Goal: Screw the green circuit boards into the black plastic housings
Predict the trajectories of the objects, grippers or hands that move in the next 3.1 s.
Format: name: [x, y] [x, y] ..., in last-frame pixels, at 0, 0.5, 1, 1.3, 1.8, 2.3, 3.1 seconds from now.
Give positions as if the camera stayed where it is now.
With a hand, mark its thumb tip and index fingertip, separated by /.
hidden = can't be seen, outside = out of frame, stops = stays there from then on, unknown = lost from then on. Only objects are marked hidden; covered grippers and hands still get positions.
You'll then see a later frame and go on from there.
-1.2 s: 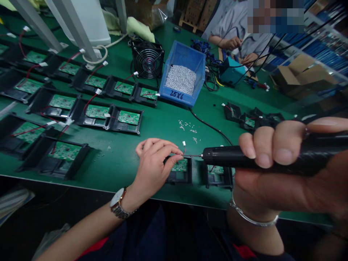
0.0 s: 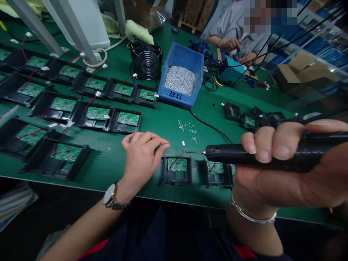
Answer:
black electric screwdriver: [288, 153] [288, 156] [286, 160] [285, 162] [274, 171] [265, 170] hidden
left hand: [168, 144]/[168, 146] [176, 151]/[179, 149] [184, 158]/[180, 160] [186, 161]/[179, 161] [185, 195]/[179, 146] [176, 189]/[176, 154] [174, 186]/[179, 158]
right hand: outside/[328, 132] outside/[339, 132] unknown

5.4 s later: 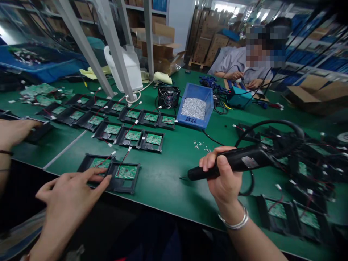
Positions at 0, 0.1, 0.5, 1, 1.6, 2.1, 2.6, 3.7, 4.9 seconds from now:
black electric screwdriver: [234, 162] [234, 161] [292, 172] [320, 184] [312, 182] [313, 182] [301, 182] [293, 172] [301, 178]
black housing with green circuit board: hidden [132, 181] [179, 185] [213, 189] [212, 190] [210, 190] [211, 189] stops
black housing with green circuit board: hidden [103, 173] [150, 176] [181, 180] [176, 178] stops
right hand: [219, 157]/[218, 152] [218, 156]/[217, 151] [310, 167]/[289, 156] outside/[338, 169] outside/[335, 166] outside/[333, 170] [298, 179]/[290, 169] [289, 180]/[279, 164] outside/[329, 164]

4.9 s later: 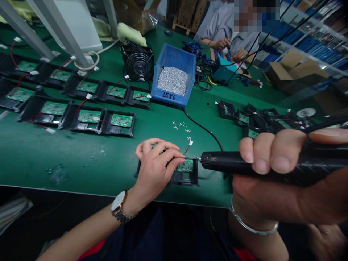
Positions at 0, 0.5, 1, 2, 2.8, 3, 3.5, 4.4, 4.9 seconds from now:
black electric screwdriver: [285, 163] hidden hidden [239, 162] [260, 124] [253, 124] [278, 140] [296, 178] [287, 182]
left hand: [181, 156]/[182, 159] [180, 157]/[182, 160] [188, 172]/[184, 156] [175, 163]/[178, 159] [185, 175]/[184, 163] [187, 178]/[185, 164] [185, 159]/[182, 146] [197, 192]/[189, 154] [183, 188]/[185, 162]

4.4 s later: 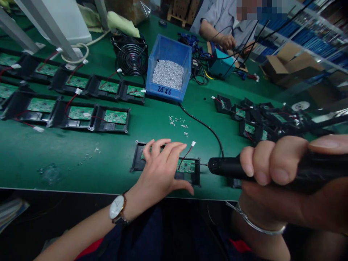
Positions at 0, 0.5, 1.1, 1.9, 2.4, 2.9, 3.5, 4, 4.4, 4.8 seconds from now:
black electric screwdriver: [291, 168] [282, 173] [268, 183] [249, 119] [256, 116] [230, 132] [232, 137] [231, 138] [235, 140] [237, 142]
black housing with green circuit board: [148, 158] [148, 158] [148, 158] [151, 159] [154, 165] [152, 165] [152, 165] [152, 165] [155, 166] [155, 165]
left hand: [194, 186]/[186, 149] [181, 183]/[182, 158] [181, 183]/[182, 159] [148, 174]/[147, 139] [156, 180]/[149, 148] [161, 150]/[161, 146] [157, 150]/[156, 154] [163, 163]/[157, 147] [155, 166]/[154, 156] [154, 164]/[153, 157]
right hand: outside/[328, 155] [289, 176]/[276, 158] [244, 189]/[246, 172] [228, 110]/[231, 108] [240, 107]/[237, 103] unknown

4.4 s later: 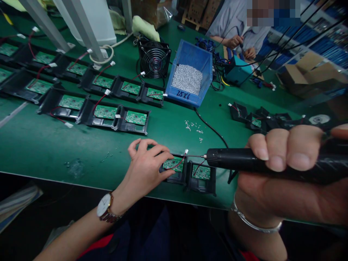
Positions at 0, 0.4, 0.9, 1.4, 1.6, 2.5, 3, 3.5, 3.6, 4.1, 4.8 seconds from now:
black electric screwdriver: [288, 159] [288, 161] [274, 165] [263, 164] [257, 172] [278, 134] [299, 155] [296, 170] [295, 172] [278, 172] [258, 177]
left hand: [171, 169]/[172, 159] [170, 167]/[171, 160] [171, 166]/[170, 160] [171, 166]/[171, 159] [171, 166]/[170, 159] [173, 171]/[171, 156] [185, 161]/[181, 151] [179, 157]/[180, 160] [180, 159]/[180, 162] [180, 194]/[176, 147] [170, 179]/[169, 154]

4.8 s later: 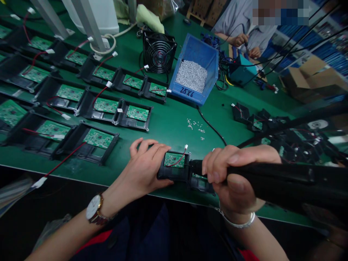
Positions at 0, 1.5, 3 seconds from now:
black electric screwdriver: [275, 181] [314, 151] [314, 150]
black housing with green circuit board: [174, 166] [190, 174] [190, 174]
left hand: [170, 177]/[170, 152] [188, 153]/[189, 144] [184, 148]/[183, 149]

